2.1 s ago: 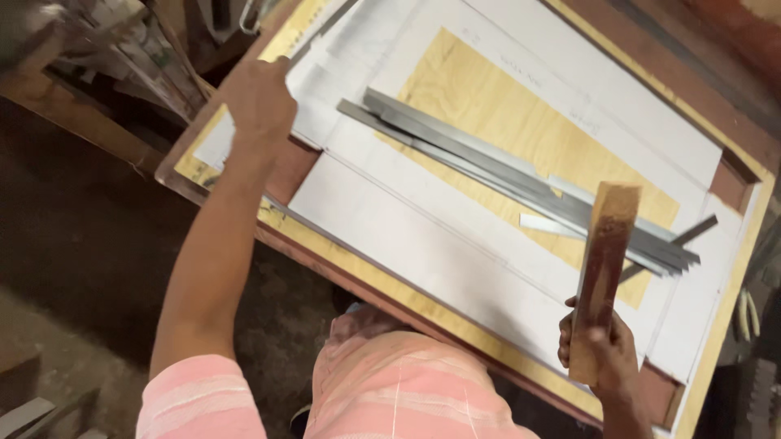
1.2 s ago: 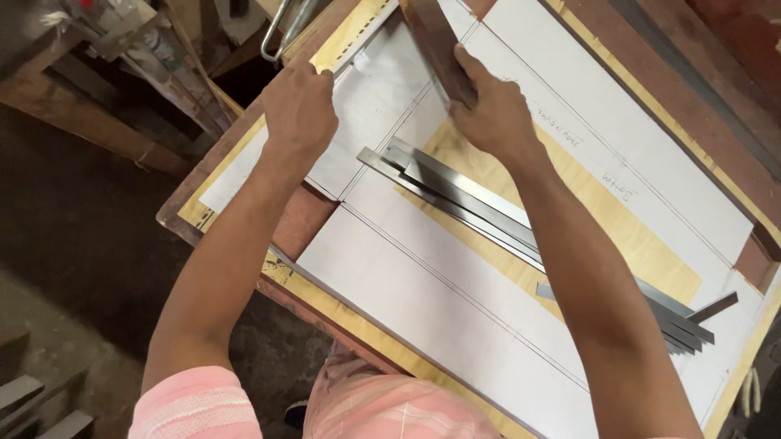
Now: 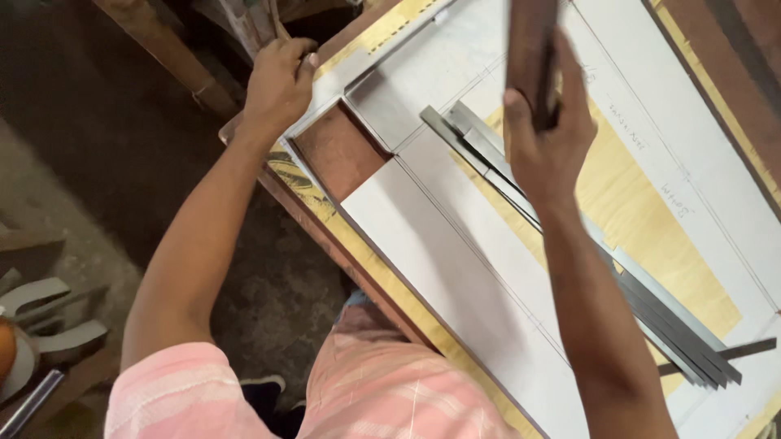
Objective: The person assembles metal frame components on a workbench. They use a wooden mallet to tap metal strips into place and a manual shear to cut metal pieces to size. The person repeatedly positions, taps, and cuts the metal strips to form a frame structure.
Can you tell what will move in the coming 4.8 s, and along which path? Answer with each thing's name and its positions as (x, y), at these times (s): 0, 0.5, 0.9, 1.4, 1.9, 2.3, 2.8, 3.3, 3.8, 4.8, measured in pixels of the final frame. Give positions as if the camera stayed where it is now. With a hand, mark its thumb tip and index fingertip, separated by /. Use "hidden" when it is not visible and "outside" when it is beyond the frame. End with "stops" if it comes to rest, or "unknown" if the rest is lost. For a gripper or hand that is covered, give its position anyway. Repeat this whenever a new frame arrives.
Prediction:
wooden block mallet: (532, 51) (481, 76) (602, 56) (560, 57) (484, 59) (464, 79) outside outside outside outside
short plain metal strip: (720, 355) (720, 355) (720, 355) (720, 355) (720, 355) (720, 355) (720, 355) (720, 355) (720, 355) (739, 405)
bunch of long metal strips: (598, 262) (598, 262) (598, 262) (598, 262) (598, 262) (598, 262) (598, 262) (598, 262) (546, 226) (529, 203)
short notched metal strip: (631, 336) (631, 336) (631, 336) (631, 336) (631, 336) (631, 336) (631, 336) (631, 336) (610, 284) (581, 260)
left hand: (307, 62)/(306, 50) (288, 55)/(292, 48) (285, 56)/(290, 51) (288, 58)/(293, 55) (287, 57)/(293, 54) (286, 60)/(292, 57) (333, 51)/(339, 36) (603, 366)/(632, 355) (638, 282)/(654, 263) (687, 393)/(681, 377)
right hand: (498, 97)/(537, 40) (482, 117)/(494, 67) (539, 84)/(614, 41) (508, 91)/(566, 40) (494, 110)/(525, 80) (483, 138)/(513, 105) outside outside outside outside

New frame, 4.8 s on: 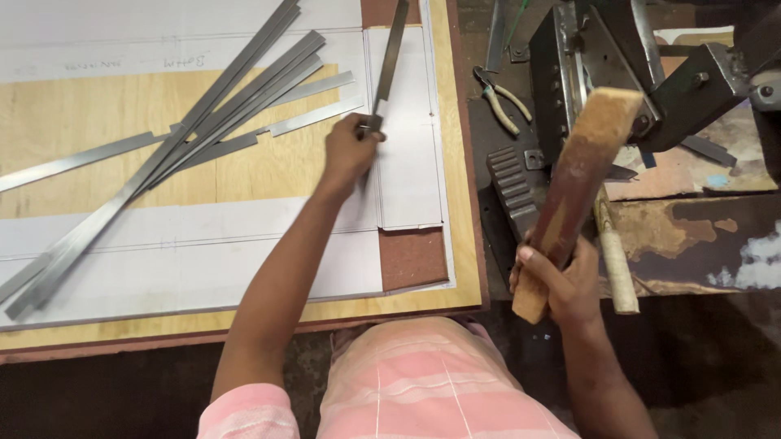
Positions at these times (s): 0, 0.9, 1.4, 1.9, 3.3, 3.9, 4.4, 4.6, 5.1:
wooden block mallet: (576, 195) outside outside outside (442, 120) (469, 183) (364, 279) (353, 267) (354, 252)
short plain metal strip: (381, 104) (434, 125) (434, 103) (426, 110) (379, 123) stops
left hand: (378, 135)/(375, 128) (435, 137)/(430, 121) (438, 138)/(435, 121) (434, 150)/(430, 142) (333, 124)/(322, 110) (355, 188)/(365, 143) (361, 181)/(384, 147) (361, 174)/(382, 142) (355, 168)/(373, 136)
right hand: (526, 253)/(530, 237) outside unknown

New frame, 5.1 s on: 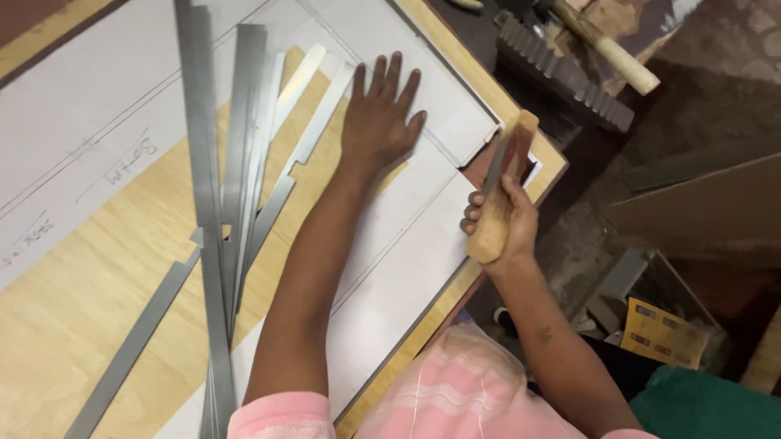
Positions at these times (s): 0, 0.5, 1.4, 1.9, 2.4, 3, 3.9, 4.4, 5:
wooden block mallet: (503, 189) (510, 188) outside outside outside (599, 121) (423, 306) (404, 291) (386, 294)
bunch of long metal strips: (214, 250) (214, 250) (214, 250) (214, 250) (214, 250) (214, 250) (207, 259) (193, 306) (92, 381)
left hand: (424, 118)/(415, 73) (420, 116)/(412, 74) (362, 76)/(310, 63) (350, 76)/(306, 61) (349, 68)/(307, 51) (347, 69)/(306, 52) (210, 344)/(203, 340) (209, 355)/(178, 356) (159, 431)/outside
right hand: (509, 179)/(493, 188) (509, 178)/(489, 186) outside outside outside (554, 82)/(511, 76) (397, 290)/(378, 294) (387, 232)/(384, 217) (291, 199)/(284, 188)

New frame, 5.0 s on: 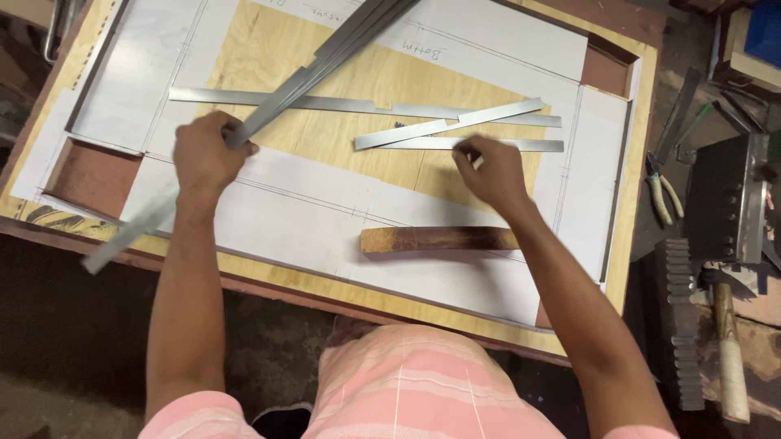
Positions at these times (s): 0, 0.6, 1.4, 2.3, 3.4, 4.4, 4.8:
long notched metal strip: (383, 109) (397, 108) (578, 99) (521, 112) (420, 95) stops
long notched metal strip: hidden hidden (284, 85) hidden (277, 93) (358, 97) (362, 94)
long notched metal strip: hidden hidden (283, 49) (313, 89) (317, 54) stops
bunch of long metal strips: (287, 95) (271, 103) (317, 84) stops
left hand: (255, 150)/(238, 130) (258, 147)/(245, 116) (244, 72)/(237, 67) (272, 110)/(267, 101) (246, 129)/(235, 116) (290, 127)/(275, 120) (355, 197)/(373, 187)
right hand: (454, 152)/(457, 147) (440, 109)/(430, 103) (593, 124)/(588, 128) (541, 89)/(546, 76) (335, 152)/(333, 131) (338, 214)/(331, 201) (359, 273)/(341, 255)

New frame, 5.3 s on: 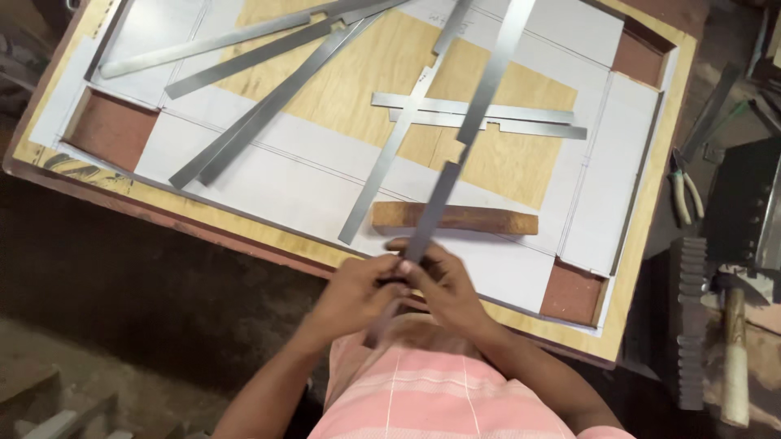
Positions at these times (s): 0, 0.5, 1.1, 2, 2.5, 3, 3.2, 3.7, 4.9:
long notched metal strip: (464, 152) (654, 168) (657, 144) (664, 130) (572, 185) (569, 213) (575, 207) (589, 199) (741, 391)
long notched metal strip: (334, 23) (334, 23) (334, 23) (339, 26) (518, 148) (561, 190) (569, 192) (575, 184) (710, 372)
left hand: (407, 285)/(416, 270) (355, 207)/(352, 194) (272, 125)/(262, 109) (275, 61)/(270, 60) (484, 251)/(488, 241) (542, 259)/(550, 235) (562, 260)/(559, 236) (566, 240)/(561, 216) (605, 362)/(617, 355)
right hand: (412, 263)/(398, 250) (572, 260)/(558, 246) (589, 266)/(604, 251) (582, 264)/(596, 248) (549, 264)/(546, 251) (549, 280)/(548, 260) (559, 270)/(558, 249) (573, 245)/(570, 235) (669, 416)/(685, 413)

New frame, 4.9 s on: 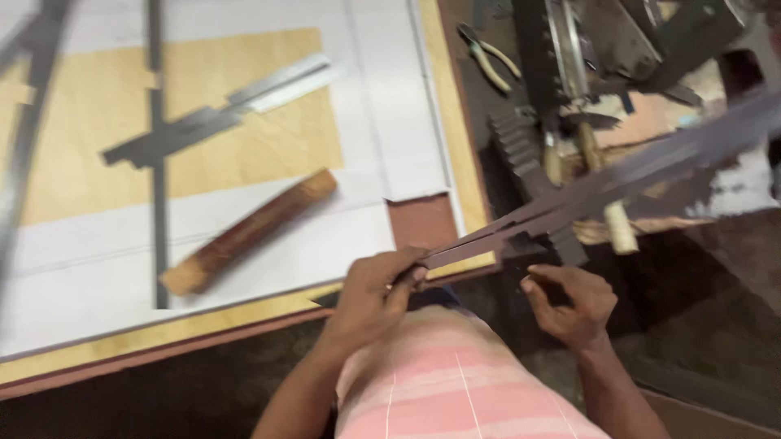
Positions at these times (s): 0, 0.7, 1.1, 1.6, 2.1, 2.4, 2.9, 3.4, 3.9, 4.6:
long notched metal strip: (537, 227) (518, 178) (535, 196) (534, 179) (530, 182) (517, 187) (512, 189) (508, 192) (509, 188) (422, 144)
long notched metal strip: (519, 219) (515, 166) (513, 162) (506, 162) stops
claw hammer with wooden handle: (603, 180) (624, 183) (698, 203) (706, 233) (586, 223) (572, 218) (572, 214) (572, 209) (566, 219) (612, 242)
left hand: (416, 270)/(427, 256) (463, 198)/(469, 183) (469, 208)/(495, 187) (486, 214)/(505, 180) (497, 212)/(503, 185) (498, 212)/(503, 187) (495, 216)/(498, 190) (488, 220)/(494, 193) (494, 215)/(501, 187) (403, 179)/(401, 157)
right hand: (523, 277)/(535, 266) (612, 214)/(627, 194) (668, 237)/(675, 233) (653, 232)/(662, 236) (581, 248)/(590, 231) (574, 242)/(583, 235) (572, 232)/(587, 227) (573, 229)/(587, 219) (570, 238)/(581, 231) (594, 262)/(602, 264)

